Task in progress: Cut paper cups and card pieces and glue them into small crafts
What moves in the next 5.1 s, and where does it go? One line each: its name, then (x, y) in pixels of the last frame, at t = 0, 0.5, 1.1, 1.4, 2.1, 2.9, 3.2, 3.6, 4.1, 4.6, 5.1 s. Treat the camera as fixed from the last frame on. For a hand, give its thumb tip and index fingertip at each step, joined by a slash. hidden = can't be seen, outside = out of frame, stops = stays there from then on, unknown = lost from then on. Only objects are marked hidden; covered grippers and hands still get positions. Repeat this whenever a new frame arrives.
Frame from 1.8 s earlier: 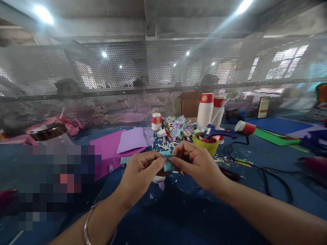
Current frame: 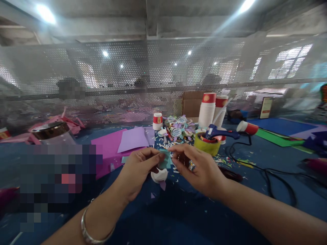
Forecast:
small light blue card piece: (165, 161) (168, 158) (168, 154) (168, 154) (167, 157) (167, 162) (170, 163) (168, 167) (166, 158) (169, 162) (171, 163)
left hand: (167, 154)/(165, 160) (168, 154)/(165, 157) (170, 159)/(169, 165) (169, 159)/(167, 166) (174, 163)/(170, 168) (176, 167)/(169, 178) (176, 167)/(170, 169) (173, 170)/(170, 170) (167, 156)/(162, 156) (170, 162)/(166, 163) (174, 169)/(173, 171)
right hand: (175, 161)/(168, 152) (173, 159)/(171, 161) (172, 157)/(175, 163) (171, 158)/(174, 161) (174, 156)/(176, 163) (171, 161)/(172, 167) (171, 159)/(173, 165) (171, 163)/(169, 165) (173, 165)/(168, 166) (175, 164)/(176, 167) (176, 164)/(177, 166)

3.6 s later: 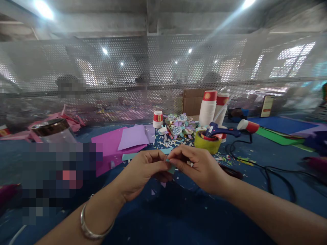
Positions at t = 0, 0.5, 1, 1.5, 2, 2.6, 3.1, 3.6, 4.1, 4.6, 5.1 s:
small light blue card piece: (169, 164) (167, 156) (170, 159) (172, 160) (171, 159) (171, 153) (170, 151) (169, 153) (167, 153) (170, 159) (174, 157)
left hand: (174, 167)/(171, 167) (168, 153)/(162, 153) (170, 159)/(167, 160) (175, 166)/(173, 168) (174, 157)/(173, 158) (171, 157)/(172, 154) (171, 155)/(168, 157) (176, 155)/(170, 157) (172, 157)/(167, 155) (172, 154)/(171, 160) (177, 159)/(176, 163)
right hand: (172, 160)/(170, 163) (174, 162)/(169, 163) (176, 161)/(177, 164) (177, 161)/(177, 163) (177, 161)/(176, 163) (174, 156)/(174, 158) (174, 156)/(176, 160) (175, 156)/(177, 161) (176, 161)/(169, 159) (177, 159)/(176, 161) (178, 159)/(180, 160)

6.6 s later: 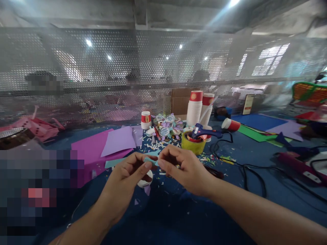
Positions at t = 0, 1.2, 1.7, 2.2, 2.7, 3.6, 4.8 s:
small light blue card piece: (151, 161) (140, 152) (145, 153) (151, 160) (154, 161) (153, 163) (153, 169)
dark-handled scissors: (214, 172) (178, 163) (169, 166) (171, 161) (173, 160) (172, 162) (170, 170)
left hand: (153, 161)/(153, 164) (143, 152)/(148, 152) (148, 152)/(152, 156) (152, 158)/(152, 162) (154, 157)/(152, 165) (151, 156)/(149, 163) (153, 160)/(152, 164)
right hand: (160, 163)/(162, 166) (174, 160)/(179, 165) (162, 171)/(164, 172) (155, 164)/(157, 166) (158, 165)/(161, 169) (157, 166)/(160, 169) (157, 171)/(160, 176)

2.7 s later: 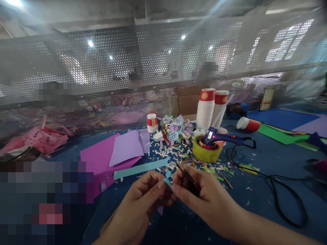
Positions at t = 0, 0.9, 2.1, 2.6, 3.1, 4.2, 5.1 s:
small light blue card piece: (168, 183) (167, 186) (167, 196) (167, 184) (157, 176) stops
dark-handled scissors: (189, 179) (189, 181) (187, 192) (186, 183) (177, 181) (172, 183) (172, 183)
left hand: (168, 180)/(166, 190) (164, 178)/(162, 186) (168, 186)/(166, 188) (172, 183)/(170, 190) (160, 176)/(161, 171) stops
right hand: (173, 189)/(177, 193) (172, 189)/(176, 193) (173, 196)/(176, 203) (173, 188)/(177, 193) (174, 173)/(187, 206) (172, 178)/(175, 198) (170, 178)/(173, 198)

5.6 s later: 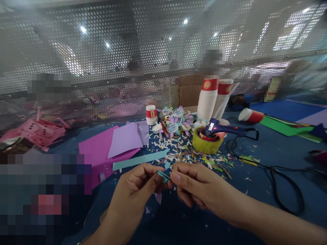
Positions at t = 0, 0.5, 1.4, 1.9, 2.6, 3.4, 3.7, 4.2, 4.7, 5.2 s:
small light blue card piece: (164, 176) (165, 179) (155, 169) (157, 169) (157, 170) (165, 177) (166, 178) (165, 176) (168, 182) (167, 188)
dark-handled scissors: (174, 182) (173, 180) (170, 175) (171, 175) (171, 176) hidden hidden hidden (184, 173) (183, 173)
left hand: (164, 174)/(165, 173) (167, 177)/(167, 178) (157, 168)/(155, 169) (158, 167)/(155, 168) (158, 167)/(157, 167) (160, 175)/(166, 174) (162, 173)/(167, 175) (163, 170)/(166, 176) (164, 180)/(169, 176) (164, 185)/(168, 188)
right hand: (168, 172)/(174, 191) (167, 175)/(175, 191) (170, 168)/(175, 190) (170, 169)/(174, 191) (170, 171)/(174, 191) (169, 174)/(176, 192) (168, 171)/(176, 192) (175, 161)/(186, 181) (168, 184)/(179, 187) (166, 185)/(175, 186)

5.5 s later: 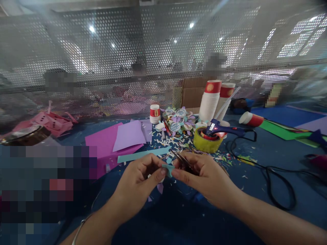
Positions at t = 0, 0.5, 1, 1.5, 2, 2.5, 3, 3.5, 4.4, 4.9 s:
small light blue card piece: (168, 169) (161, 162) (160, 160) (160, 160) (161, 160) (161, 160) (163, 160) (168, 166) (170, 167) (172, 170)
dark-handled scissors: (185, 163) (178, 160) (180, 173) (181, 173) (183, 175) (183, 174) (183, 174) (185, 177) (186, 179) (187, 181)
left hand: (167, 168)/(165, 173) (165, 162)/(160, 165) (162, 160)/(162, 161) (160, 160)/(162, 162) (163, 159)/(163, 162) (164, 160)/(164, 162) (163, 161)/(164, 164) (167, 164)/(170, 166) (169, 167)/(170, 171) (171, 170)/(172, 175)
right hand: (171, 171)/(176, 174) (175, 157)/(176, 175) (173, 159)/(168, 186) (173, 159)/(168, 188) (174, 159)/(171, 188) (174, 159)/(176, 189) (174, 158)/(176, 189) (173, 159)/(178, 189) stops

